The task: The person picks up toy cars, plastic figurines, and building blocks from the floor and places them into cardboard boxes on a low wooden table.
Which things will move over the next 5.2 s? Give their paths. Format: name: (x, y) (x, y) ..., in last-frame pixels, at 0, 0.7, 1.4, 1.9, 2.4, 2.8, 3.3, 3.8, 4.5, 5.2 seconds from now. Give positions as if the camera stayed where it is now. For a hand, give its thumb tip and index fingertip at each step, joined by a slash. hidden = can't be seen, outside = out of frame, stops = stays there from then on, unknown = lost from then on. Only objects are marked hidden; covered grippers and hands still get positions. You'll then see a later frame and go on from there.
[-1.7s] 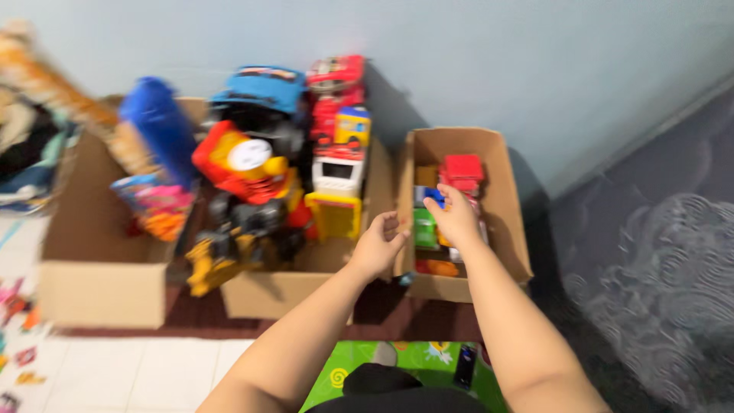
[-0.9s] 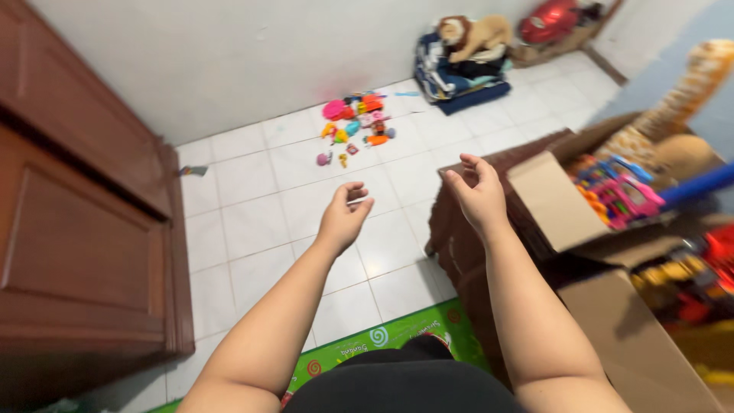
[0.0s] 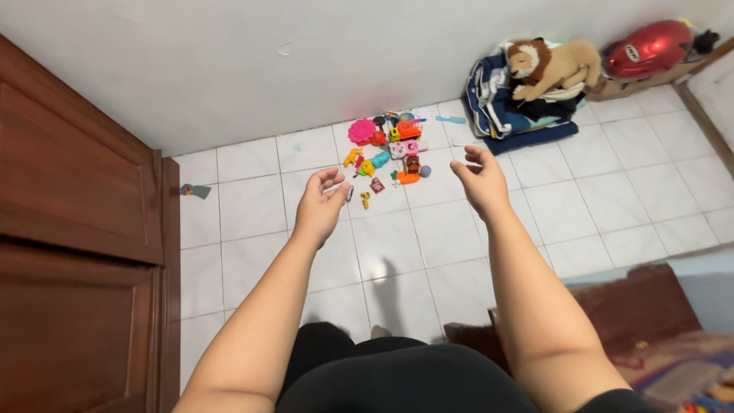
orange and black striped toy car: (412, 164) (412, 164) (412, 164) (412, 164) (420, 166) (419, 164) (429, 115) (449, 33) (471, 8) (504, 127)
carrot-shaped toy phone: (407, 178) (407, 178) (407, 178) (407, 178) (417, 180) (420, 174) (440, 137) (494, 52) (506, 40) (511, 202)
left hand: (346, 186)/(336, 172) (333, 71)/(331, 64) (396, 105)/(394, 105) (420, 142)/(412, 145) (432, 157)/(414, 154) (428, 154)/(420, 156) (436, 100)/(437, 106) (453, 5)/(465, 22) outside (522, 96)/(534, 129)
right hand: (452, 165)/(466, 148) (424, 92)/(440, 91) (435, 138)/(444, 146) (424, 168)/(428, 176) (407, 170)/(425, 180) (409, 165)/(429, 174) (437, 126)/(450, 138) (504, 52)/(501, 51) (523, 52)/(527, 37) (521, 227)/(543, 201)

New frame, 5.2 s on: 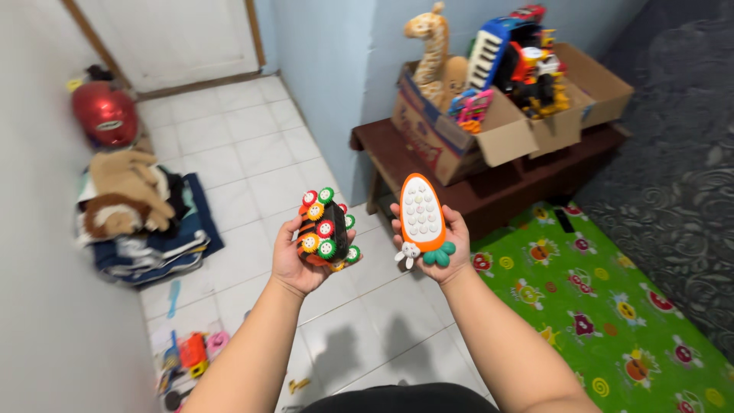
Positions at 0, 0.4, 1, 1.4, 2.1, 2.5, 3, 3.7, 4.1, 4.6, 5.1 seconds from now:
orange and black striped toy car: (323, 232) (457, 216) (479, 133) (432, 84) (429, 82) (430, 102) (431, 106) (455, 65) (511, 37) (611, 0) (569, 67)
carrot-shaped toy phone: (422, 217) (563, 217) (577, 140) (535, 60) (475, 100) (467, 144) (472, 159) (477, 127) stops
left hand: (300, 217)/(331, 205) (449, 196)/(476, 194) (471, 111)/(493, 114) (422, 64)/(438, 65) (422, 70)/(429, 66) (423, 91)/(427, 87) (424, 97)/(427, 94) (450, 56)/(440, 57) (508, 36)/(479, 33) (570, 23)/(557, 21) (549, 58)/(538, 54)
right hand: (445, 207)/(410, 194) (589, 212)/(551, 194) (600, 134)/(569, 123) (554, 52)/(527, 51) (480, 108)/(466, 105) (473, 147)/(464, 147) (462, 164)/(459, 160) (473, 69)/(461, 61) (511, 63)/(517, 29) (614, 9)/(599, 4) (572, 72)/(563, 66)

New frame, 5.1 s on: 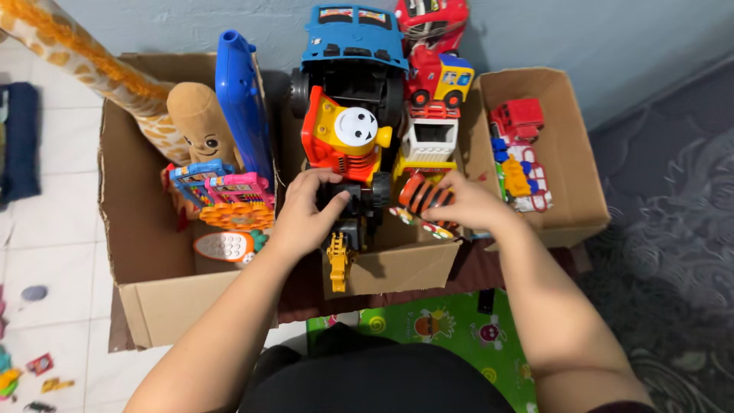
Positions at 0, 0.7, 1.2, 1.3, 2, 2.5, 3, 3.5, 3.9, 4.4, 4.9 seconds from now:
orange and black striped toy car: (425, 203) (387, 232) (398, 234) (398, 234) hidden hidden hidden hidden hidden hidden hidden
left hand: (344, 198)/(334, 178) (338, 204)/(329, 188) (333, 201)/(325, 184) (315, 205)/(309, 191) outside outside outside outside outside outside outside
right hand: (427, 214)/(440, 186) (397, 237)/(384, 234) (410, 238)/(414, 217) (423, 222)/(427, 208) outside outside outside outside outside outside outside

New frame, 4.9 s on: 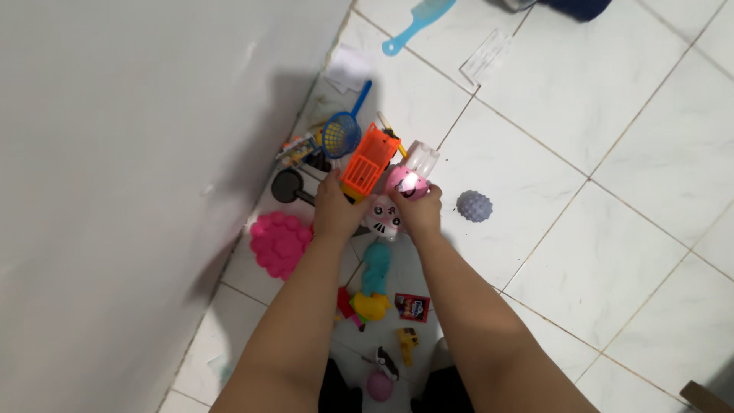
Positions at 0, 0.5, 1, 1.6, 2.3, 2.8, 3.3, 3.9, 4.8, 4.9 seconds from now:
orange and yellow toy truck: (368, 163) (376, 165) (397, 252) hidden hidden hidden hidden hidden hidden hidden
pink and white cat toy: (401, 190) (412, 194) (485, 324) hidden hidden hidden hidden hidden hidden hidden
left hand: (373, 198)/(335, 169) (380, 206)/(353, 182) outside/(347, 339) unknown
right hand: (391, 193)/(429, 185) (390, 198)/(441, 185) (472, 386)/(547, 299) unknown

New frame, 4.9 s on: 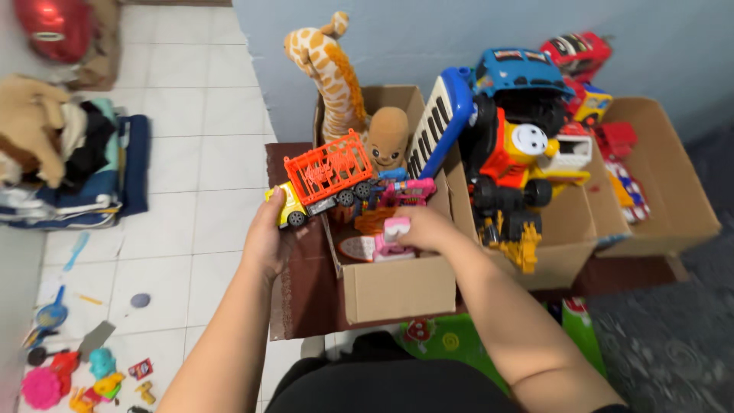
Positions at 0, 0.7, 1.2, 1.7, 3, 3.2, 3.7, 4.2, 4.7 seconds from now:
orange and yellow toy truck: (326, 178) (345, 204) (472, 179) (644, 173) (579, 223) (579, 223) hidden hidden hidden
left hand: (276, 189)/(295, 188) (300, 224)/(310, 217) (414, 196)/(415, 182) (494, 193)/(477, 184) (459, 230)/(448, 223) (420, 273)/(411, 261) outside outside outside
right hand: (399, 244)/(395, 227) (402, 204)/(404, 177) (533, 176)/(522, 131) (700, 174)/(682, 130) (612, 199)/(594, 162) (581, 213)/(553, 173) outside outside outside

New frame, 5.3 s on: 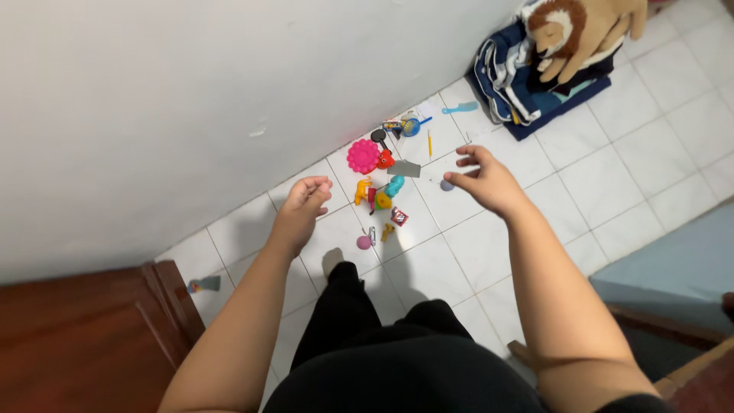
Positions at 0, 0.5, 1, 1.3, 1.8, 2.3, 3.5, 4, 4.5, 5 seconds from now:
red animal-face rattle: (385, 161) (385, 161) (399, 166) (402, 168) (411, 168) (444, 146) (481, 122) (493, 223) (550, 357) outside
turquoise dinosaur figurine: (395, 186) (395, 186) (410, 193) (413, 195) (437, 194) (470, 164) (540, 161) (509, 278) outside outside
left hand: (323, 185)/(326, 178) (368, 171)/(366, 171) (404, 167)/(402, 152) (407, 168)/(405, 149) (428, 163)/(416, 141) (458, 128)/(453, 117) (485, 62)/(497, 124) (510, 189)/(495, 240) (575, 400)/(590, 385) outside
right hand: (445, 177)/(460, 151) (435, 186)/(446, 185) (412, 181)/(426, 187) (414, 181)/(427, 184) (443, 178)/(453, 181) (485, 144)/(487, 138) (528, 142)/(580, 136) (481, 269)/(548, 268) outside outside

